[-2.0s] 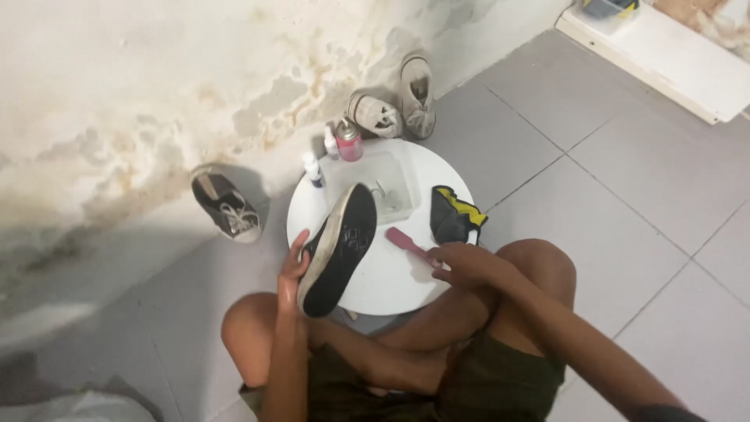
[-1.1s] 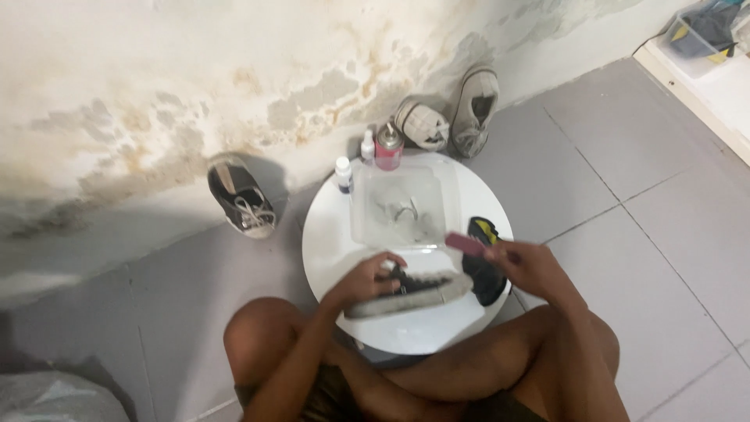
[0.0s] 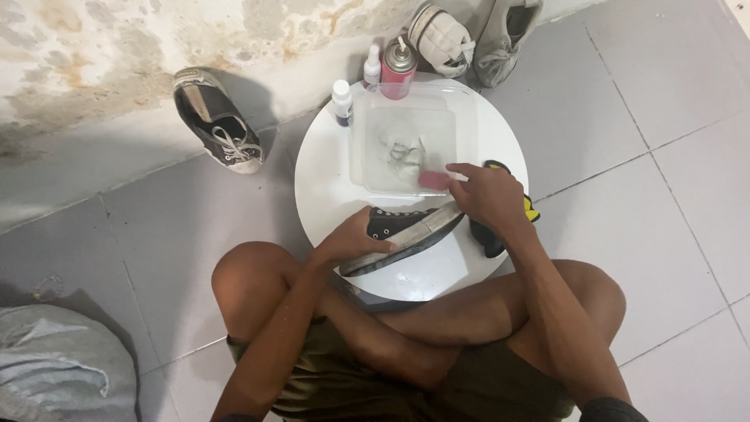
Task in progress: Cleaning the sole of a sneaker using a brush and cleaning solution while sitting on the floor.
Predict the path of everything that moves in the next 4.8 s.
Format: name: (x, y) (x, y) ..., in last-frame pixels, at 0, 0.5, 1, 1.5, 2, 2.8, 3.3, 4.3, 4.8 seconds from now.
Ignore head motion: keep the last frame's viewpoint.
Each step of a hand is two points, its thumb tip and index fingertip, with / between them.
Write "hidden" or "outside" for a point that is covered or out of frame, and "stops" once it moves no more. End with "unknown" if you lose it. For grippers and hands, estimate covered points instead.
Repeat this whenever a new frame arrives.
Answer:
black sneaker without laces: (401, 236) (405, 236) (414, 248) (416, 246) (413, 241) (404, 235) (404, 233) (403, 230) (401, 226)
pink scrub brush: (448, 182) (449, 171) (445, 177) (445, 178) (450, 179) (422, 261) (431, 249) (409, 263) (391, 272)
left hand: (400, 246)/(384, 224) (401, 234)/(392, 221) (415, 239)/(403, 250) (414, 237)/(398, 251) (406, 224)/(395, 247) (390, 212)/(387, 239) (388, 210)/(387, 237) (387, 208)/(384, 233) (381, 206)/(380, 232)
right hand: (449, 180)/(453, 171) (459, 170)/(456, 160) (451, 174)/(450, 169) (451, 174)/(451, 171) (451, 175)/(453, 175) (422, 268)/(432, 271) (438, 262)/(443, 272) (413, 267)/(414, 274) (392, 275)/(402, 287)

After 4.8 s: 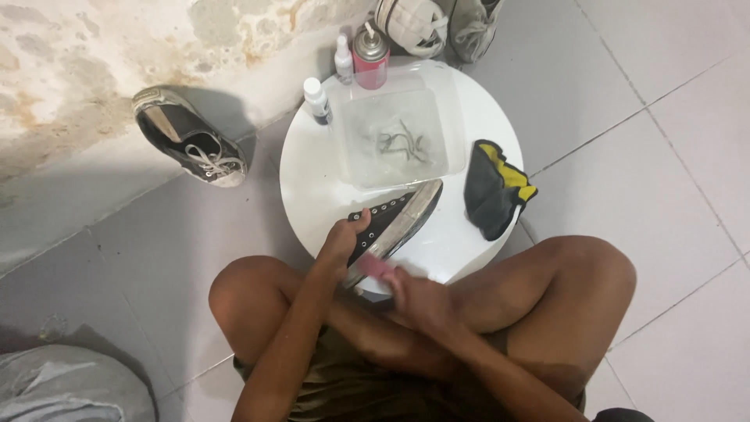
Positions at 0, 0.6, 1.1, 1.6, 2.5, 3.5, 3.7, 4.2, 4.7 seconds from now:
black sneaker without laces: (389, 225) (388, 231) (396, 237) (390, 277) (362, 248) (359, 264) (397, 241) (443, 220) (393, 228)
pink scrub brush: (384, 273) (432, 219) (445, 218) (411, 313) (379, 262) (420, 250) (442, 238) (510, 194) (496, 181)
left hand: (366, 206)/(369, 233) (371, 202)/(377, 229) (379, 212)/(384, 241) (392, 301)/(392, 283) (365, 255)/(365, 251) (336, 278)/(351, 262) (350, 260)/(382, 234) (304, 158)/(348, 163) (365, 214)/(382, 195)
right hand: (385, 277)/(397, 286) (444, 212)/(438, 237) (448, 224)/(448, 226) (415, 331)/(419, 293) (383, 280)/(380, 260) (407, 288)/(415, 237) (413, 271)/(406, 229) (483, 251)/(473, 194) (451, 216)/(496, 170)

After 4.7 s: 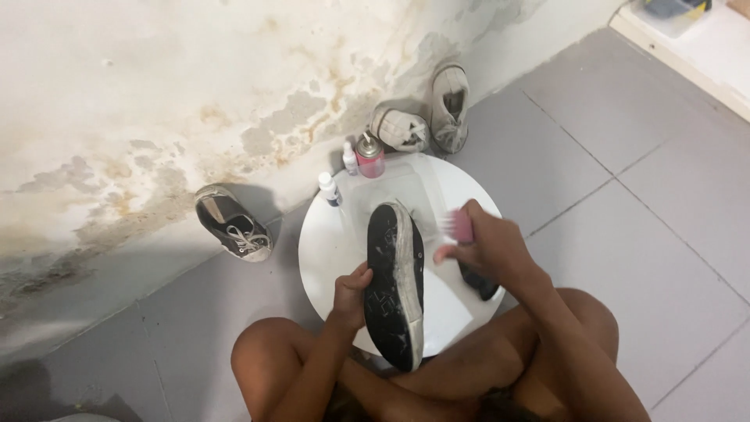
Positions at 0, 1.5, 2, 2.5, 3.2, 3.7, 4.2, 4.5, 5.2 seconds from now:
black sneaker without laces: (395, 285) (394, 294) (402, 296) (415, 303) (410, 315) (412, 309) (403, 307) (415, 309) (413, 311)
pink scrub brush: (463, 230) (426, 261) (432, 275) (444, 279) (449, 261) (431, 285) (422, 309) (438, 273) (433, 264)
left hand: (370, 273)/(384, 257) (377, 263)/(396, 256) (381, 256)/(404, 263) (393, 252)/(415, 263) (404, 262)/(416, 292) (405, 260)/(415, 290) (397, 258)/(408, 290) (408, 262)/(416, 294) (403, 261)/(411, 295)
right hand: (432, 258)/(464, 223) (425, 265)/(422, 242) (429, 275)/(448, 241) (439, 225)/(450, 192) (483, 196)/(497, 186) (449, 224)/(455, 226) (428, 247)/(424, 257) (464, 207)/(464, 197) (452, 207)/(440, 193)

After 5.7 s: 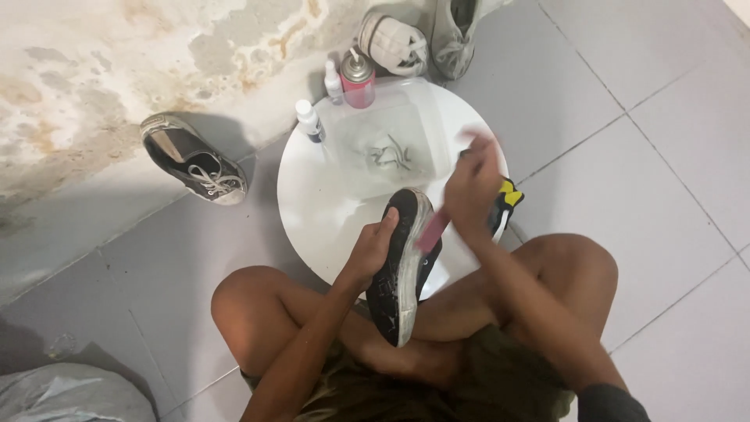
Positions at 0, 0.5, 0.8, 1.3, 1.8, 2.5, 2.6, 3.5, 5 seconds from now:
black sneaker without laces: (403, 265) (390, 273) (400, 272) (391, 281) (402, 277) (391, 283) (397, 277) (390, 270) (396, 272)
pink scrub brush: (438, 224) (411, 285) (437, 234) (412, 290) (423, 233) (411, 281) (433, 222) (433, 231) (436, 215)
left hand: (391, 206)/(407, 242) (387, 208)/(398, 240) (389, 205)/(405, 244) (409, 225)/(403, 246) (391, 217)/(402, 254) (384, 212)/(399, 247) (384, 216)/(401, 250) (379, 209)/(393, 246) (379, 209)/(399, 240)
right hand: (473, 151)/(462, 141) (411, 205)/(400, 227) (478, 166)/(458, 162) (407, 212)/(386, 220) (442, 161)/(432, 173) (403, 208)/(394, 218) (461, 153)/(450, 158) (464, 161)/(453, 147) (465, 147)/(451, 135)

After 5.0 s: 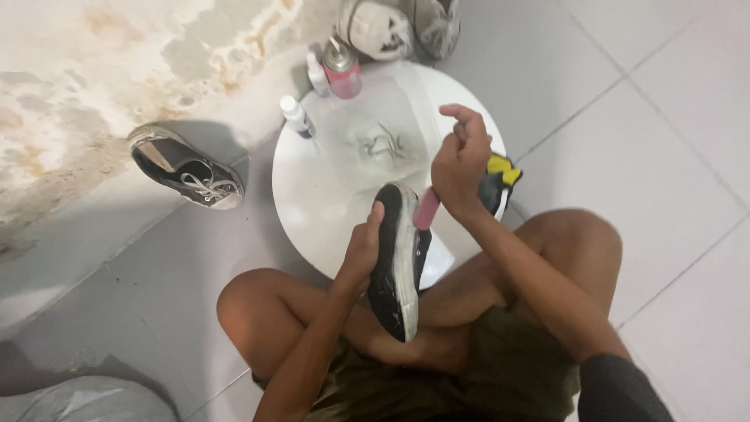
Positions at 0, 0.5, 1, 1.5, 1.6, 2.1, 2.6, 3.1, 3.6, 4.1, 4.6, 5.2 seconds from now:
black sneaker without laces: (397, 261) (394, 264) (398, 279) (401, 263) (400, 260) (391, 258) (382, 246) (363, 241) (369, 247) (365, 254) (369, 255) (372, 249)
pink scrub brush: (431, 202) (411, 251) (405, 270) (425, 205) (419, 218) (470, 172) (434, 125) (451, 115) (403, 204) (408, 185) (395, 236) (392, 237)
left hand: (376, 200)/(398, 230) (382, 203)/(397, 237) (390, 208)/(405, 243) (380, 200)/(399, 235) (377, 197)/(398, 230) (364, 193)/(405, 217) (364, 220)/(380, 200) (335, 212)/(338, 193) (340, 201)/(360, 196) (343, 204)/(364, 196) (354, 207)/(369, 197) (352, 200)/(369, 191)
right hand: (457, 131)/(442, 120) (432, 184)/(419, 184) (393, 198)/(386, 213) (449, 134)/(434, 121) (445, 141)/(435, 150) (507, 114)/(520, 84) (457, 127)/(479, 96) (485, 112)/(488, 106) (436, 173)/(430, 173) (434, 158)/(428, 163) (414, 202)/(410, 220) (410, 207)/(406, 211)

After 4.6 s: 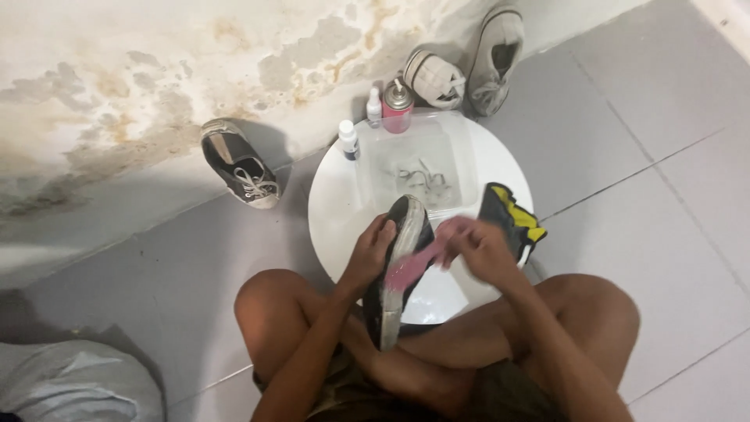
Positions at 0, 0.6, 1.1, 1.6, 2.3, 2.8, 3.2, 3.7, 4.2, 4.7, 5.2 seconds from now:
black sneaker without laces: (396, 271) (400, 265) (407, 274) (403, 278) (412, 277) (409, 269) (404, 266) stops
pink scrub brush: (427, 256) (422, 257) (455, 216) (444, 241) (470, 206) (435, 241) (425, 268) (445, 215) (423, 264) (443, 234) (437, 226)
left hand: (390, 223)/(402, 217) (390, 217)/(404, 212) (399, 224)/(410, 218) (410, 227)/(419, 223) (405, 228)/(419, 233) (392, 215)/(411, 228) (382, 215)/(406, 222) (383, 216)/(400, 234) (386, 219)/(400, 233) (379, 217)/(398, 232) (379, 217)/(400, 218)
right hand: (450, 227)/(442, 243) (443, 231)/(438, 235) (483, 188)/(475, 197) (468, 225)/(466, 225) (501, 185)/(498, 197) (457, 225)/(455, 231) (444, 240)/(452, 252) (479, 198)/(474, 210) (447, 241)/(449, 249) (469, 214)/(476, 228) (473, 214)/(472, 226)

